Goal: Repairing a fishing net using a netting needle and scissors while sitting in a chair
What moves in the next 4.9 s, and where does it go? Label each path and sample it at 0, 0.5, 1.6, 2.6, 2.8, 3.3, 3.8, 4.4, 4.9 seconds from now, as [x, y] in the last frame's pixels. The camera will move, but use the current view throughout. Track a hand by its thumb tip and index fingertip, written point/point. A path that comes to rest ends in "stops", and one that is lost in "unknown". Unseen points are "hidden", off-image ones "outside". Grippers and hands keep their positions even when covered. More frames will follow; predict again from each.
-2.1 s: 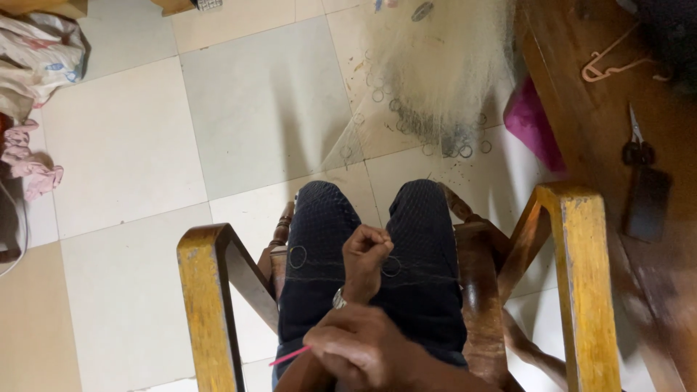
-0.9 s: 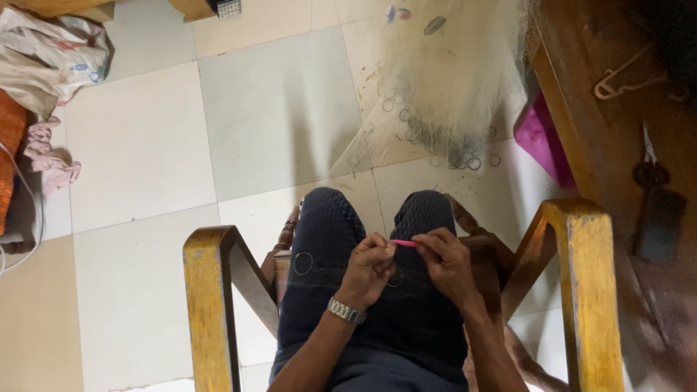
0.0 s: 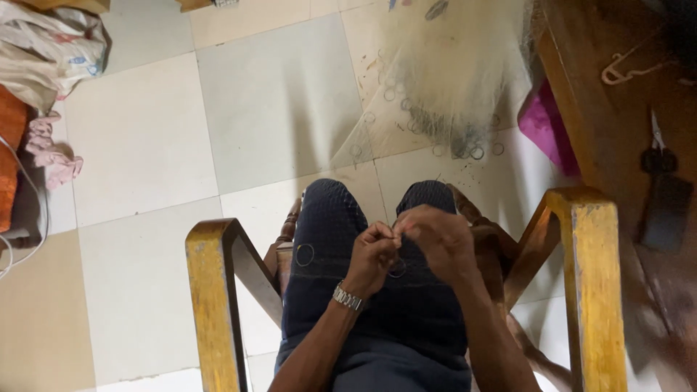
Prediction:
pink netting needle: [398, 271] [418, 321] [376, 378] [336, 359] [341, 340] [424, 193] [409, 196] [410, 193] [402, 207]
translucent fishing net with metal rings: [449, 87] [454, 83] [446, 88] [452, 86] [444, 81] [439, 79] [443, 74] [452, 71] [448, 69]
left hand: [399, 244]/[389, 237] [400, 243]/[388, 239] [382, 267]/[377, 263] [382, 246]/[373, 249] [383, 240]/[366, 245] [389, 237]/[375, 238] [390, 234]/[376, 233] [388, 227]/[377, 228] [396, 233]/[380, 235]
right hand: [400, 228]/[396, 227] [420, 318]/[411, 319] [380, 374]/[373, 369] [309, 387]/[302, 374] [327, 365]/[306, 354] [410, 204]/[403, 207] [403, 204]/[401, 213] [388, 236]/[380, 235] [397, 251]/[398, 259]

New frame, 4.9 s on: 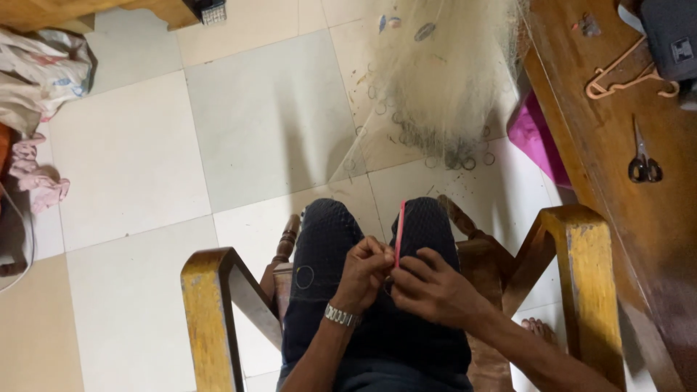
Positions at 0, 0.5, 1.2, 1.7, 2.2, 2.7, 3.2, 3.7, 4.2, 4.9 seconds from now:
pink netting needle: [399, 237] [397, 240] [394, 235] [398, 235] [395, 233] [397, 239] [392, 239] [407, 344] [464, 309] [444, 269]
left hand: [393, 259]/[377, 261] [391, 259]/[376, 260] [389, 252]/[377, 254] [391, 256]/[374, 260] [389, 253]/[374, 256] [393, 262]/[377, 264] [389, 254]/[373, 258] [382, 259]/[368, 262] [383, 259]/[370, 260] [385, 255]/[381, 243]
right hand: [395, 283]/[397, 290] [398, 295]/[400, 296] [390, 288]/[378, 281] [393, 285]/[379, 278] [390, 274]/[379, 271] [394, 275]/[385, 272] [387, 271]/[382, 271] [424, 389]/[414, 370] [463, 312]/[447, 293] [432, 274]/[428, 264]

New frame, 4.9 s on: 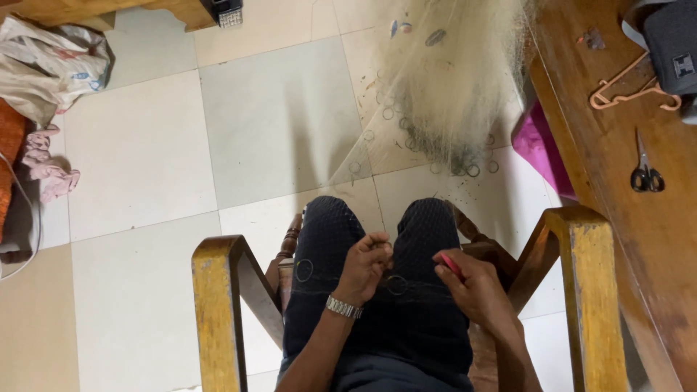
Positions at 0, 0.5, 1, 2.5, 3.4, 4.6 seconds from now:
pink netting needle: [450, 264] [449, 286] [412, 298] [428, 297] [403, 230] [407, 227]
translucent fishing net with metal rings: [443, 105] [442, 104] [449, 103] [451, 102] [429, 121] [437, 116]
left hand: [391, 250]/[387, 239] [396, 240]/[393, 236] [380, 227]/[384, 233] [382, 241]/[383, 242] [379, 251]/[378, 243] [384, 230]/[385, 241]
right hand: [438, 268]/[434, 259] [431, 292]/[428, 287] [394, 303]/[388, 303] [410, 301]/[405, 300] [391, 237]/[383, 228] [387, 231]/[396, 228]

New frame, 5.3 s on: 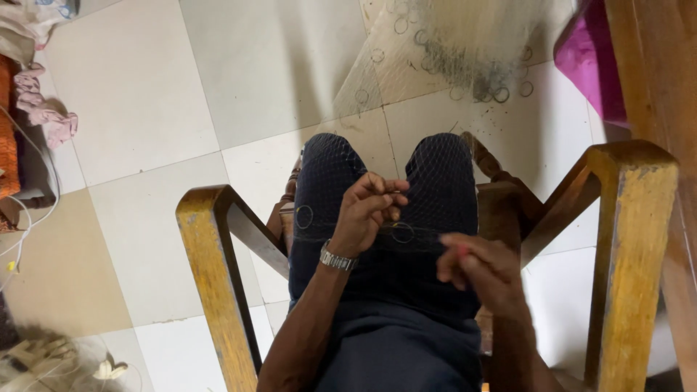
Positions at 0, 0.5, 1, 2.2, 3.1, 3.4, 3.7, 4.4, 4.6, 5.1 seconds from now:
pink netting needle: [462, 252] [485, 242] [461, 217] [357, 234] [254, 246] [251, 247] [258, 250] [289, 267] [409, 164] [429, 206]
translucent fishing net with metal rings: [460, 44] [459, 43] [461, 39] [452, 31] [444, 36] [454, 34] [463, 33] [461, 33] [464, 30] [466, 27]
left hand: [391, 200]/[382, 191] [392, 196]/[381, 193] [398, 196]/[381, 196] [387, 204]/[382, 200] [384, 225]/[385, 194] [388, 217]/[383, 199] [393, 217]/[386, 198] [396, 209]/[389, 208] [401, 210]/[395, 200] [400, 209]/[395, 194]
right hand: [463, 257]/[444, 240] [467, 245]/[471, 221] [459, 217]/[450, 213] [345, 236]/[347, 231] [275, 252]/[251, 233] [274, 241]/[248, 240] [276, 243]/[241, 240] [269, 279]/[275, 274] [426, 165]/[417, 156] [444, 205]/[435, 201]

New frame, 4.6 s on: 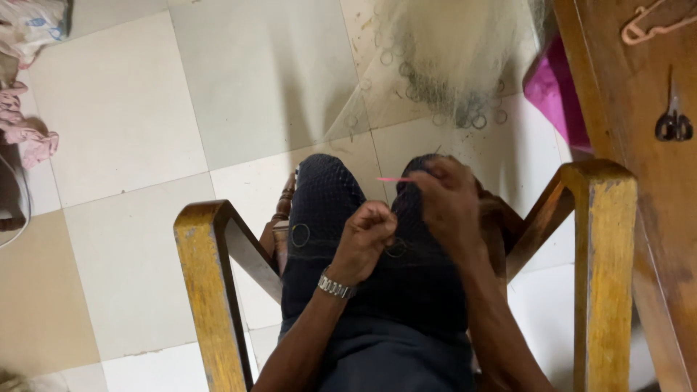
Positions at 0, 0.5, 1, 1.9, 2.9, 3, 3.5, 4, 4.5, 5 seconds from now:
pink netting needle: [403, 180] [421, 219] [419, 220] [396, 216] [377, 204] [372, 205] [287, 339] [284, 327] [426, 227] [413, 228]
left hand: [395, 224]/[389, 214] [394, 223]/[388, 209] [393, 225]/[388, 209] [398, 224]/[391, 207] [400, 222]/[398, 206] [398, 219]/[394, 208] [394, 228]/[393, 216] [392, 243]/[393, 221] [386, 230]/[392, 214] [386, 233]/[390, 215]
right hand: [419, 180]/[410, 172] [435, 219]/[427, 214] [432, 218]/[424, 213] [408, 215]/[404, 207] [382, 217]/[387, 202] [378, 209]/[378, 201] [315, 314]/[296, 313] [318, 319]/[293, 311] [439, 226]/[439, 223] [425, 223]/[417, 221]

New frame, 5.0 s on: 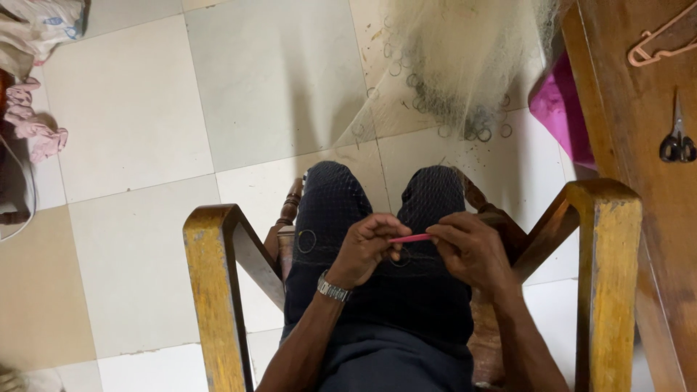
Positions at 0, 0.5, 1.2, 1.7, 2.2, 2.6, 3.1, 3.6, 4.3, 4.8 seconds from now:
pink netting needle: [420, 237] [378, 254] [519, 117] [513, 228] [432, 278] [402, 283] [413, 287] [444, 255] [428, 261] [428, 264]
translucent fishing net with metal rings: [457, 72] [456, 74] [453, 68] [478, 63] [467, 60] [427, 55] [419, 50] [418, 44] [407, 37] [398, 31]
left hand: [392, 242]/[398, 223] [391, 241]/[394, 218] [398, 239]/[402, 216] [386, 195]/[392, 180] [416, 236]/[425, 231] [394, 230]/[397, 233] [395, 231]/[400, 236] [397, 220]/[401, 222] [389, 211]/[393, 211] [389, 209]/[392, 208]
right hand: [432, 233]/[425, 230] [384, 245]/[380, 250] [520, 110]/[521, 107] [508, 235]/[507, 230] [429, 286]/[423, 281] [400, 292]/[393, 286] [414, 298]/[405, 303] [444, 271]/[435, 272] [431, 277]/[426, 276] [434, 277]/[430, 268]

